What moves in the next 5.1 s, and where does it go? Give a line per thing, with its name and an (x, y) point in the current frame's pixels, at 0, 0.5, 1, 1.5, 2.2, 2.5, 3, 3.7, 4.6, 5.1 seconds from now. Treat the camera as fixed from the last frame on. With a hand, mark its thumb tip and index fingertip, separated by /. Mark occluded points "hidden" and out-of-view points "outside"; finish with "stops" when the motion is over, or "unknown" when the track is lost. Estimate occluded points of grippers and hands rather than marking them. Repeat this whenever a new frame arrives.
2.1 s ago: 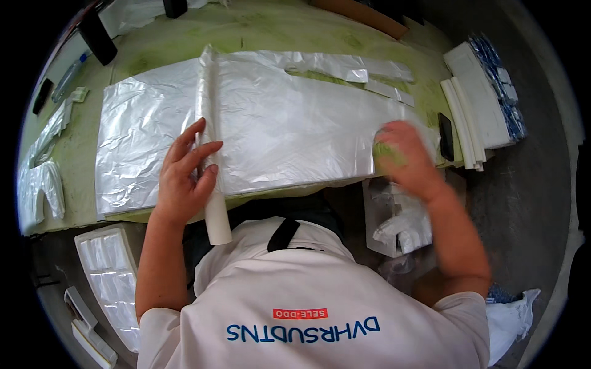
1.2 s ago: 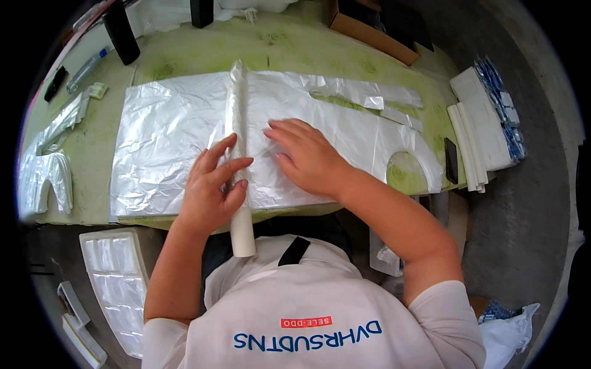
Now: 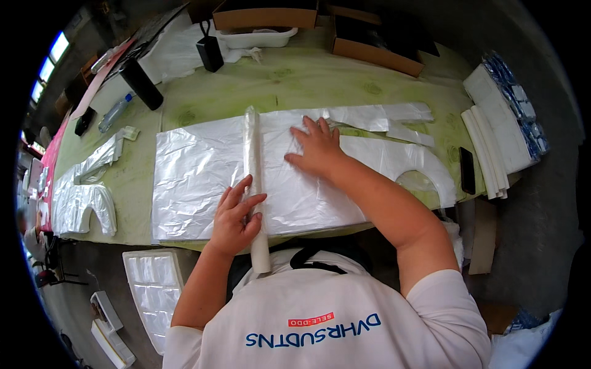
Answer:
white rolling tube: (255, 189) (255, 189) (253, 189) (257, 188) (249, 194) (213, 198) (173, 189) (161, 196) (253, 198) (264, 196)
thin white plastic sheet: (222, 171) (221, 172) (220, 174) (221, 173) (211, 177) (191, 180) (170, 180) (156, 180) (246, 182) (255, 177)
left hand: (256, 217)/(262, 198) (257, 215)/(263, 197) (253, 212)/(258, 195) (256, 215)/(263, 197) (253, 208)/(259, 190) (232, 213)/(225, 195) (202, 210)/(183, 181) (160, 204)/(149, 182) (273, 213)/(258, 175) (289, 214)/(257, 169)
right hand: (292, 157)/(297, 130) (272, 162)/(270, 141) (254, 191)/(244, 164) (274, 135)/(277, 108) (266, 247)/(252, 242) (273, 263)/(258, 260) (285, 261)/(273, 260) (298, 249)/(288, 243) (272, 254)/(274, 210) (296, 223)/(285, 204)

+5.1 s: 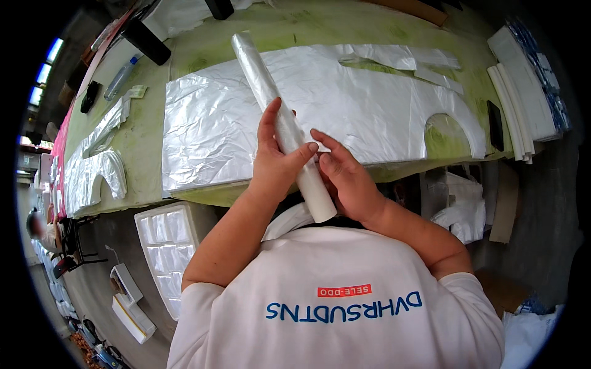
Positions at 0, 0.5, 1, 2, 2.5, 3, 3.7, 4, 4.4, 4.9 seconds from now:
white rolling tube: (285, 129) (293, 136) (323, 151) (301, 145) (380, 210) (381, 157) (337, 68) (345, 74) stops
thin white plastic sheet: (274, 109) (281, 117) (311, 134) (284, 127) (282, 118) (278, 108) (286, 128) (285, 127) (283, 119) (290, 138)
left hand: (313, 148)/(277, 102) (306, 151)/(281, 114) (268, 78)/(257, 74) (238, 74)/(239, 80) (234, 74)/(230, 71) (291, 146)/(286, 106) (293, 194)/(318, 176) (299, 193)/(297, 146) (283, 152)/(252, 111) (283, 166)/(291, 136)
right hand: (322, 157)/(309, 139) (318, 179)/(311, 152) (350, 192)/(347, 166) (325, 184)/(326, 152) (417, 256)/(414, 228) (419, 218)/(420, 187) (365, 111)/(358, 82) (318, 167)/(305, 155) (302, 129)/(304, 129) (310, 159)/(299, 144)

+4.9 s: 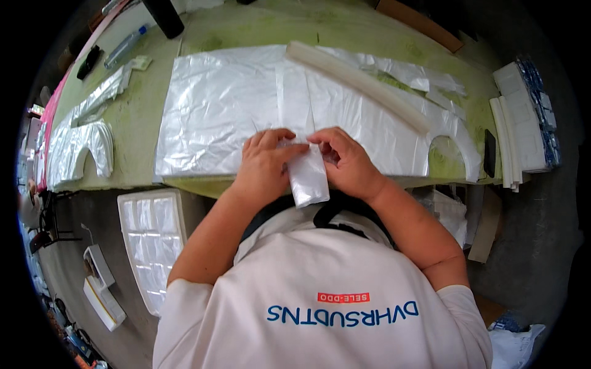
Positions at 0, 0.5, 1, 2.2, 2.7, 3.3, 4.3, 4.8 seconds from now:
thin white plastic sheet: (300, 138) (299, 139) (304, 120) (303, 142) (304, 134) (306, 128) (298, 113) (310, 127)
left hand: (288, 166)/(302, 136) (287, 160)/(287, 115) (279, 143)/(264, 109) (295, 112)/(295, 92) (289, 83)/(293, 68) (282, 140)/(296, 120) (299, 148)/(300, 103) (310, 158)/(310, 114)
right hand: (318, 162)/(310, 145) (315, 159)/(309, 146) (313, 135)/(310, 132) (319, 166)/(309, 161) (321, 167)/(313, 163) (317, 150)/(313, 139) (306, 119)/(313, 118) (319, 149)/(320, 127)

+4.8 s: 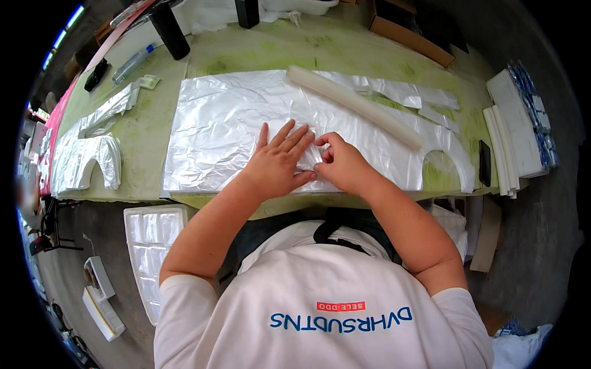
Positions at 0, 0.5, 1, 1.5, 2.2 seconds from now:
thin white plastic sheet: (309, 148) (327, 149) (324, 151) (323, 153) (319, 163)
left hand: (310, 176)/(310, 135) (307, 183)/(320, 145) (312, 184)/(303, 146) (299, 198)/(309, 174) (301, 204)/(318, 176)
right hand: (319, 168)/(319, 147) (336, 161)/(334, 149) (328, 157)/(326, 140) (325, 159)/(323, 143) (334, 201)/(331, 192)

